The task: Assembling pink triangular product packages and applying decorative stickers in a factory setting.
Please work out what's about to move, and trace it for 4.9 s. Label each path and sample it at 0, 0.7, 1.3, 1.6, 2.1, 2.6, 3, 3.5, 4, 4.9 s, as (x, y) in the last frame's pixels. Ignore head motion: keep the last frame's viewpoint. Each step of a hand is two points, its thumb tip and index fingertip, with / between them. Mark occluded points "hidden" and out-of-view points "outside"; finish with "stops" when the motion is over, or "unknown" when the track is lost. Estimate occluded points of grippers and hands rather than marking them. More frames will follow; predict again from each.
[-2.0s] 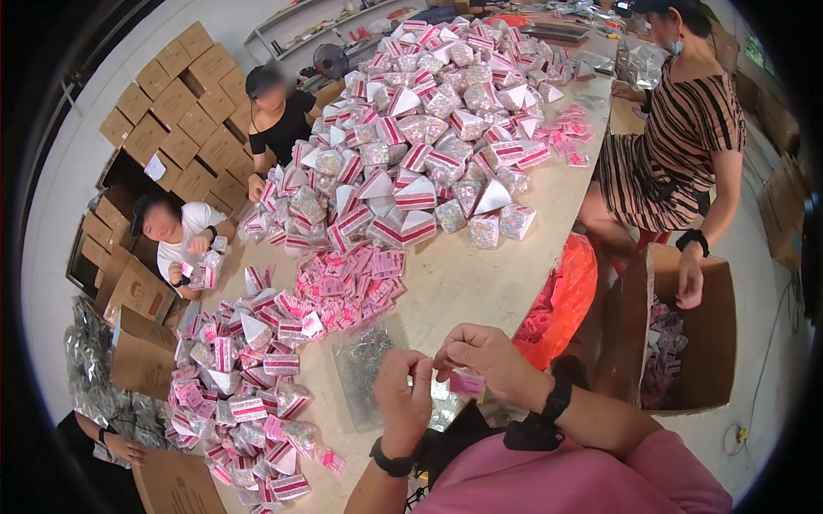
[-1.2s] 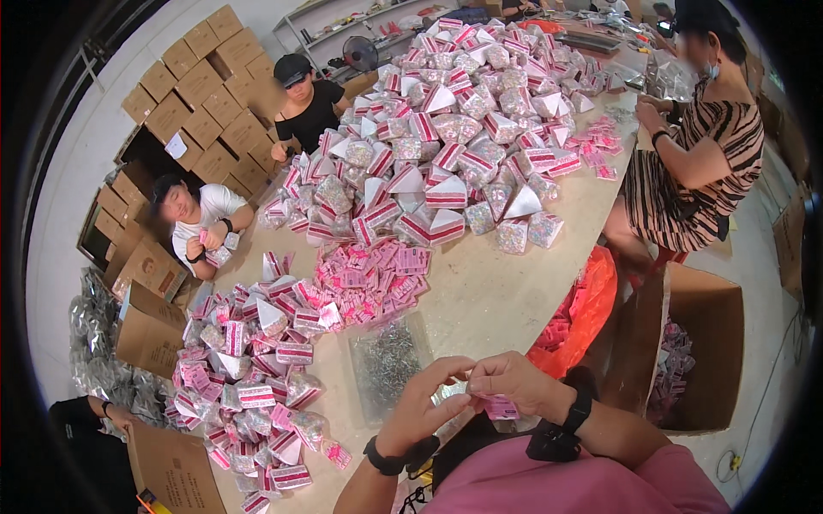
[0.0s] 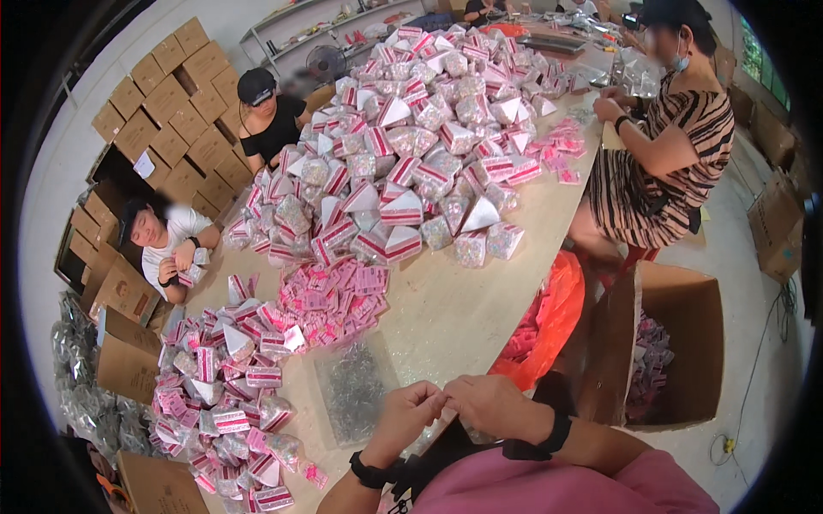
pink triangular product package: (471, 249) (469, 246) (440, 286) (446, 290) (455, 315) (437, 368) (399, 384) (376, 392) (379, 393) (384, 392)
left hand: (443, 395)/(443, 404) (476, 255)/(450, 240) (451, 310)/(440, 285) (452, 296)/(441, 287) (467, 330)/(443, 305) (468, 386)/(417, 338) (434, 400)/(382, 356) (416, 400)/(354, 364) (419, 405)/(351, 367) (422, 403)/(354, 367)
right hand: (454, 406)/(454, 398) (523, 364)/(521, 360) (522, 361)/(520, 360) (523, 363)/(521, 361) (504, 350)/(499, 350) (471, 389)/(465, 385) (442, 414)/(433, 403) (417, 417)/(411, 409) (417, 412)/(416, 408) (424, 413)/(428, 409)

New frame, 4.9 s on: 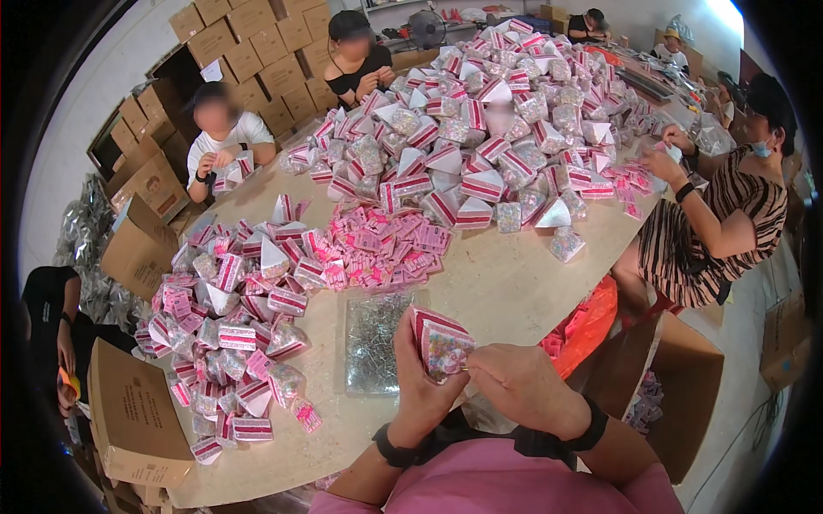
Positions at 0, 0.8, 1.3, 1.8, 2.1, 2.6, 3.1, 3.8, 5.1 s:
pink triangular product package: (441, 344) (439, 345) (443, 343) (445, 341) (447, 341) (449, 343) (448, 345) (415, 354) hidden
left hand: (465, 368)/(410, 313) (461, 364)/(408, 314) (465, 363)/(416, 311) (465, 362)/(420, 310) (465, 363)/(422, 310) (466, 364)/(423, 311) (471, 369)/(428, 315) (425, 372)/(383, 336) (360, 344)/(359, 345)
right hand: (478, 375)/(484, 371) (473, 369)/(474, 367) (476, 365)/(476, 365) (477, 362)/(474, 361) (479, 362)/(476, 361) (478, 365)/(483, 365) (470, 367)/(474, 361) (453, 368)/(456, 366) (471, 388)/(470, 390)

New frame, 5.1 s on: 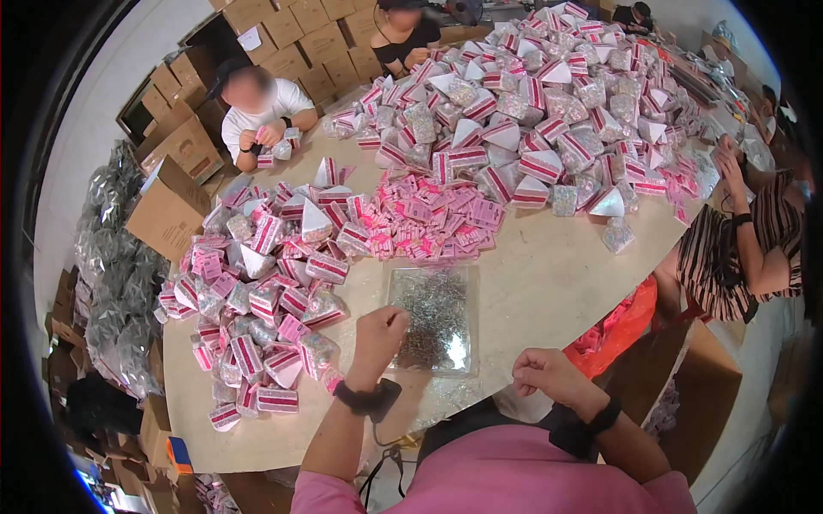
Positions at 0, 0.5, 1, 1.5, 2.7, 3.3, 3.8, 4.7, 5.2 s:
left hand: (405, 317)/(403, 318) (406, 319)/(412, 319) (442, 342)/(448, 338) (437, 331)/(446, 331) (483, 267)/(492, 273) (539, 324)/(546, 323) (532, 316)/(529, 323) (545, 347)/(540, 346) (565, 336)/(557, 345)
right hand: (516, 373)/(514, 376) (471, 350)/(469, 346) (454, 325)/(448, 325) (472, 316)/(471, 314) (560, 310)/(562, 306) (560, 305)/(558, 300) (559, 315)/(548, 317) (548, 353)/(543, 337) (568, 351)/(573, 345)

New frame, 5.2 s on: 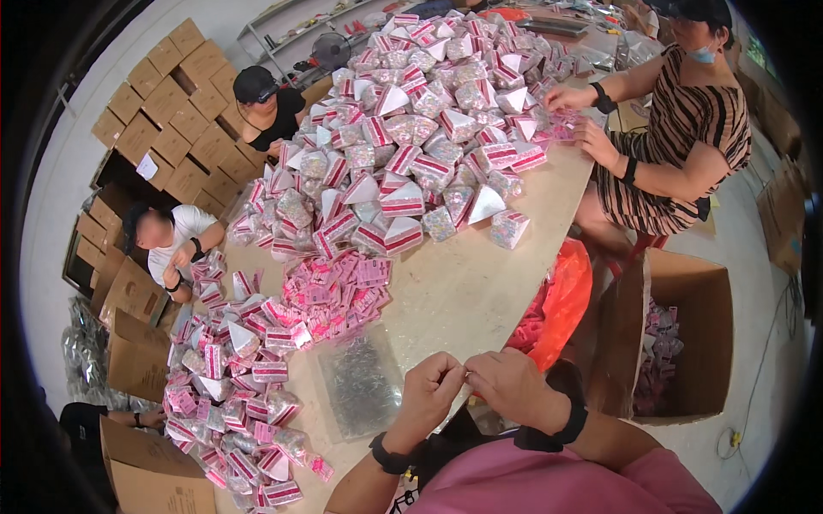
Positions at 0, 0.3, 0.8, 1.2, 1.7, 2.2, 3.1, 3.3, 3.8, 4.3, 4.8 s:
pink triangular product package: (509, 229) (509, 229) (512, 223) (478, 254) (492, 285) (455, 307) (417, 369) (410, 372) (410, 376) stops
small pink tag: hidden hidden (575, 364) (568, 370) (558, 376) hidden hidden hidden hidden hidden hidden
left hand: (462, 368)/(460, 377) (498, 332)/(497, 338) (515, 238)/(492, 219) (483, 293)/(477, 261) (497, 301)/(486, 271) (460, 311)/(452, 298) (440, 395)/(403, 357) (436, 396)/(396, 359) (439, 397)/(392, 363) (443, 394)/(386, 367) unknown
right hand: (471, 380)/(474, 373) (517, 359)/(517, 352) (566, 345)/(564, 341) (554, 343)/(552, 340) (551, 354)/(547, 351) (532, 368)/(528, 365) (452, 398)/(443, 383) (452, 403)/(443, 388) (452, 403)/(450, 394) (454, 397)/(454, 390) (453, 390)/(445, 386)

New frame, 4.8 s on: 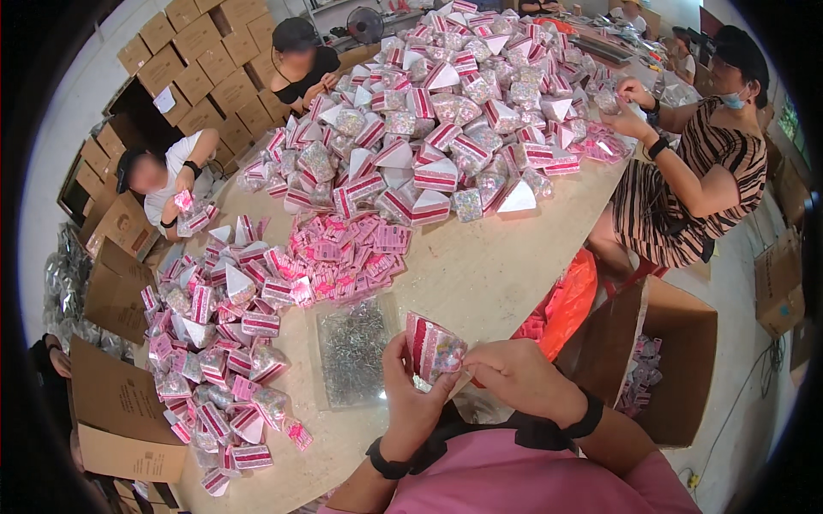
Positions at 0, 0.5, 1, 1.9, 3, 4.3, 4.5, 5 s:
pink triangular product package: (435, 350) (426, 349) (360, 358) hidden hidden hidden hidden hidden
right hand: (477, 366)/(467, 361) (460, 368)/(465, 361) (430, 375)/(428, 364) (452, 390)/(450, 390) (390, 374)/(388, 371) (519, 325)/(520, 322) (508, 321)/(508, 319) (494, 308)/(495, 307)

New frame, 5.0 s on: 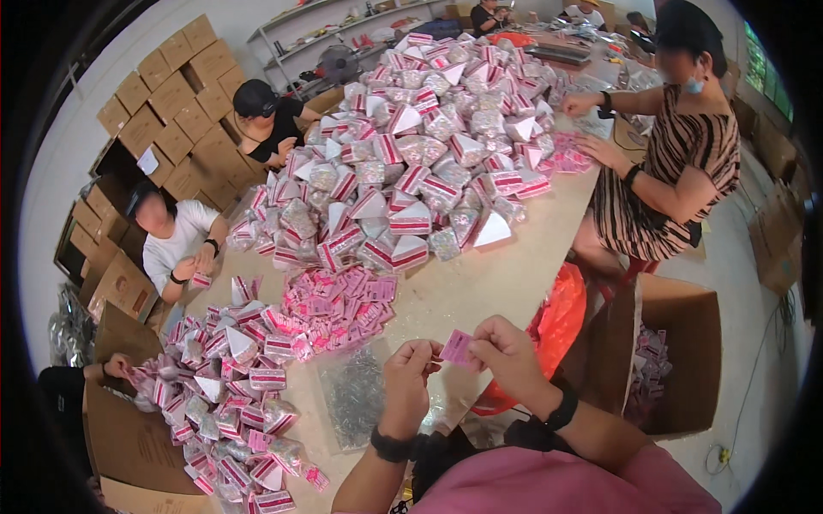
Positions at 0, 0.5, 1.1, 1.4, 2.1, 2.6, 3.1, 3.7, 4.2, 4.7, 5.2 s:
small pink tag: (460, 348) (468, 367) (466, 367) (465, 367) (471, 423) (468, 417) hidden hidden hidden hidden hidden
left hand: (424, 342)/(433, 344) (449, 366)/(454, 362) (457, 377)/(452, 374) (445, 373)/(443, 381) (465, 417)/(473, 377) (454, 404)/(449, 401) (461, 379)/(458, 388) (477, 369)/(471, 380) (487, 361)/(481, 370) (459, 304)/(454, 312) (410, 259)/(396, 258)
right hand: (473, 344)/(474, 343) (480, 352)/(482, 353) (472, 361)/(469, 358) (471, 361)/(456, 359) (461, 406)/(458, 414) (462, 399)/(460, 403) (472, 388)/(474, 379) (485, 382)/(487, 374) (492, 367)/(491, 361) (506, 349)/(504, 345) (524, 352)/(522, 350)

